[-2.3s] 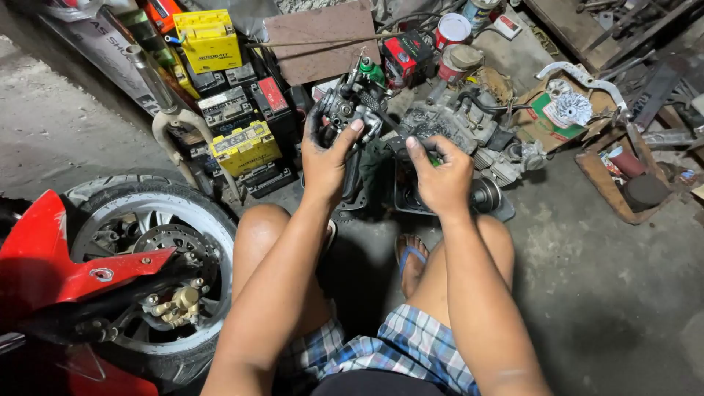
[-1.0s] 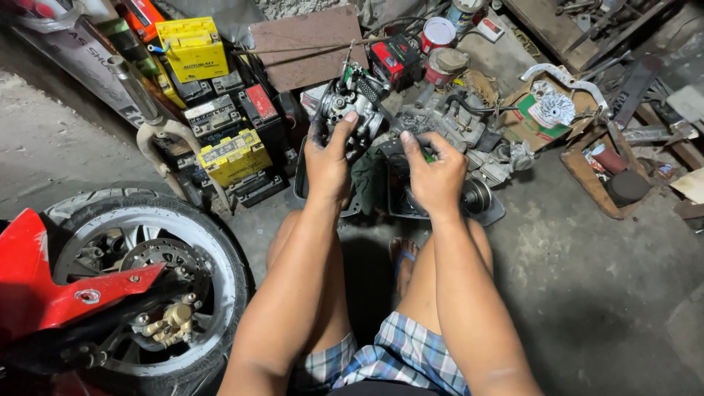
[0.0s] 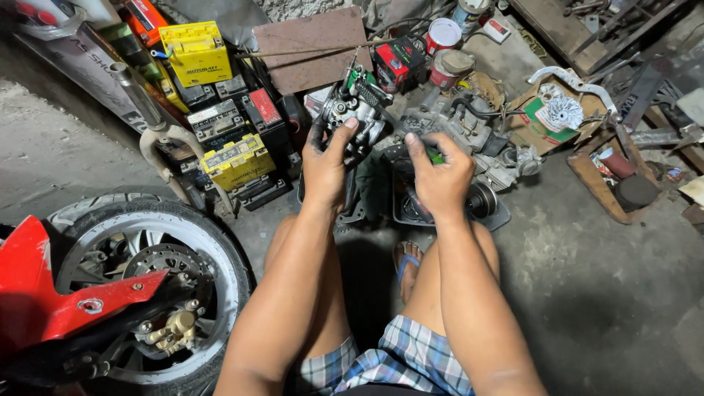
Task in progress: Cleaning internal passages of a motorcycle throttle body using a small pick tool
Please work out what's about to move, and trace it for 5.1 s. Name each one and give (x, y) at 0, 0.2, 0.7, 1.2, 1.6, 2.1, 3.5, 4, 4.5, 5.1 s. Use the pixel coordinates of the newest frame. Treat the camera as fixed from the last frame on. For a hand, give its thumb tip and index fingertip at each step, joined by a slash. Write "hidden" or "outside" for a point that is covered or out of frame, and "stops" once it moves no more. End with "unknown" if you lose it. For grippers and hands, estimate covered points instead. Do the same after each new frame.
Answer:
silver metal throttle body (carburetor): (354, 114) (354, 115) (350, 125) (349, 132) (347, 133) (344, 136) (345, 135) (342, 131) (319, 125) (311, 129)
green-handled wire brush: (403, 129) (411, 120) (408, 127) (397, 156) (396, 149) (387, 149) (390, 142) (398, 137) (399, 140) (361, 168)
left hand: (350, 118)/(332, 109) (346, 116)/(335, 113) (343, 124)/(330, 117) (363, 147)/(324, 119) (369, 153)/(325, 113) (367, 163)/(316, 117) (366, 165)/(320, 115) (362, 161)/(324, 107) (340, 149)/(290, 104) (336, 152)/(282, 108)
right hand: (409, 136)/(411, 143) (421, 133)/(418, 142) (422, 146)/(415, 162) (410, 163)/(412, 178) (410, 157)/(411, 170) (403, 155)/(412, 163) (405, 150)/(411, 158) (413, 149)/(416, 157) (408, 157)/(415, 161) (373, 187)/(374, 179)

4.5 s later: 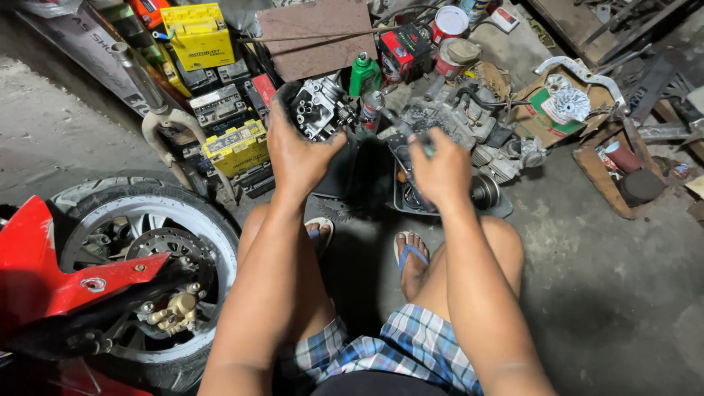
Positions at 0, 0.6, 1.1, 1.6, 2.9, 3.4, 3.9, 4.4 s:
silver metal throttle body (carburetor): (320, 108) (312, 112) (305, 110) (310, 108) stops
green-handled wire brush: (400, 125) (363, 155) (364, 122) (364, 121) (396, 119) (389, 122) stops
left hand: (341, 133)/(291, 86) (337, 135)/(283, 90) (326, 133)/(277, 97) (334, 130)/(283, 88) (326, 125)/(289, 99) (325, 127)/(299, 99) (330, 127)/(294, 97) (328, 124)/(301, 98)
right hand: (410, 143)/(416, 147) (374, 174)/(376, 167) (388, 138)/(384, 130) (383, 139)/(381, 131) (415, 135)/(412, 127) (412, 133)/(413, 130) (410, 132)/(411, 132) (415, 130)/(416, 129)

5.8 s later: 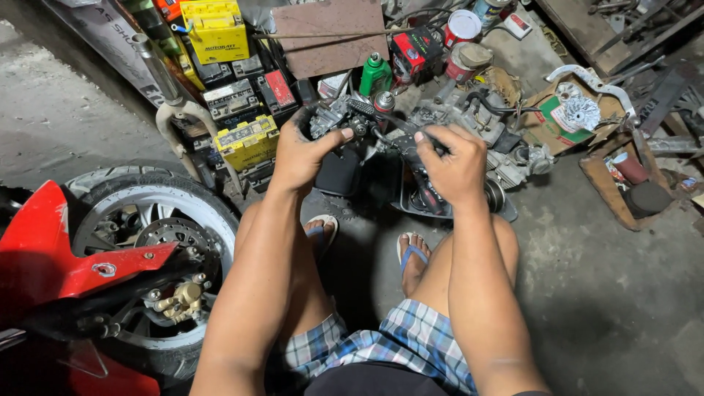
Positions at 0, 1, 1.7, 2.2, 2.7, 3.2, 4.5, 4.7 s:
silver metal throttle body (carburetor): (336, 119) (323, 106) (322, 110) (334, 110) (337, 105) (344, 111) (359, 128) (356, 122)
green-handled wire brush: (399, 124) (402, 123) (399, 137) (389, 119) (388, 123) (398, 103) (400, 99) (396, 95)
left hand: (348, 131)/(329, 111) (342, 126)/(302, 89) (345, 135)/(294, 90) (349, 141)/(311, 91) (354, 141)/(323, 84) (362, 146)/(324, 96) (316, 92)/(359, 116) (339, 104)/(357, 119)
right hand: (421, 132)/(422, 134) (416, 138)/(423, 136) (400, 145)/(406, 141) (412, 134)/(405, 136) (403, 143)/(404, 147) (393, 127)/(393, 124) (360, 134)/(381, 138) (367, 137)/(384, 125)

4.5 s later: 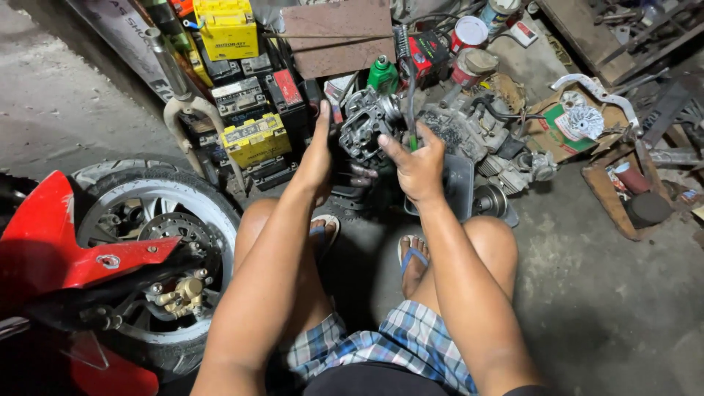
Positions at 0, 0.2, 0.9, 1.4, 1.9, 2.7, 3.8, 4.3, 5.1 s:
silver metal throttle body (carburetor): (368, 124) (366, 118) (338, 105) (337, 103) (338, 104) (330, 101) (332, 97) (332, 102) (331, 104)
green-handled wire brush: (410, 97) (407, 93) (395, 119) (396, 118) (402, 113) (375, 144) (398, 122) stops
left hand: (330, 86)/(369, 112) (351, 99)/(366, 115) (349, 108)/(337, 105) (352, 110)/(331, 103) (358, 110)/(338, 102) (335, 107)/(327, 103) (336, 102)/(325, 98) (337, 105)/(321, 102) (344, 107)/(327, 107)
right hand: (369, 130)/(390, 135) (376, 133)/(393, 122) (413, 139)/(407, 133) (413, 142)/(404, 142) (424, 131)/(408, 131) (381, 164)/(387, 159) (414, 145)/(406, 150) (427, 138)/(421, 141) (416, 134)/(417, 137)

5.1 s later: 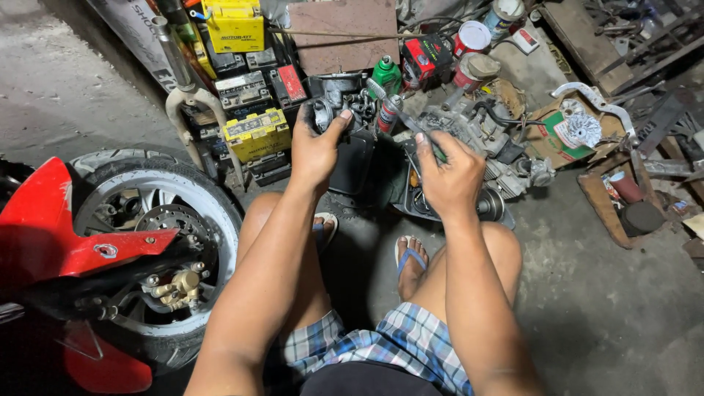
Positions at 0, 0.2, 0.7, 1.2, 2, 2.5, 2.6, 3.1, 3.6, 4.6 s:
green-handled wire brush: (408, 121) (405, 127) (415, 124) (408, 125) (401, 123) (405, 118) (408, 119) (424, 112) (411, 135) (422, 114)
left hand: (353, 107)/(335, 106) (353, 109)/(335, 105) (347, 103)/(329, 96) (342, 97)/(335, 95) (337, 99)/(339, 104) (343, 113)/(326, 102) (347, 117)/(329, 106) (340, 107)/(337, 106) (334, 98)/(349, 105) (325, 84)/(325, 97)
right hand: (424, 136)/(424, 140) (423, 142)/(422, 147) (437, 140)/(432, 144) (429, 147)/(423, 151) (416, 137)/(411, 142) (429, 141)/(421, 149) (430, 140)/(421, 145) (443, 136)/(437, 140) (413, 145)/(414, 144) (436, 124)/(436, 127)

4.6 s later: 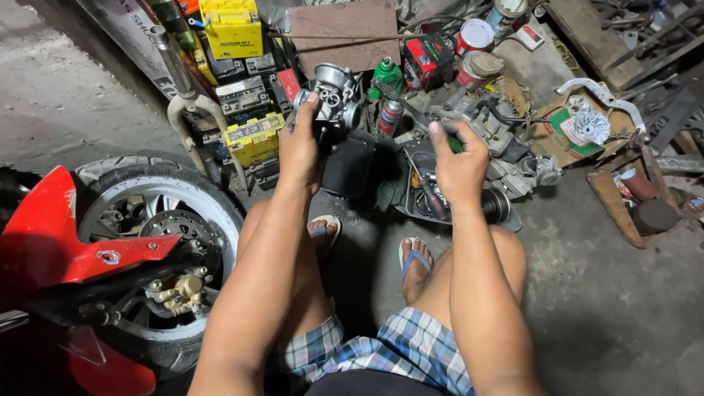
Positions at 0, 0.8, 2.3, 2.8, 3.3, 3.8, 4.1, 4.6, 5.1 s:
silver metal throttle body (carburetor): (330, 99) (345, 105) (350, 113) (354, 116) (361, 117) (362, 116) (360, 114) (366, 114) (341, 108)
green-handled wire brush: (418, 116) (405, 118) (398, 125) (403, 123) (402, 122) (402, 123) (413, 122) (406, 117) (399, 128)
left hand: (318, 89)/(319, 101) (352, 109)/(324, 103) (371, 138)/(329, 114) (374, 148)/(330, 114) (377, 156)/(342, 117) (374, 157)/(347, 118) (370, 154)/(341, 116) (375, 154)/(347, 119) (365, 129)/(327, 117)
right hand: (433, 125)/(432, 129) (415, 127)/(420, 131) (412, 134)/(412, 143) (420, 131)/(421, 137) (418, 134)/(426, 137) (420, 140)/(423, 142) (433, 137)/(442, 139) (422, 136)/(427, 138) (415, 146)/(412, 151)

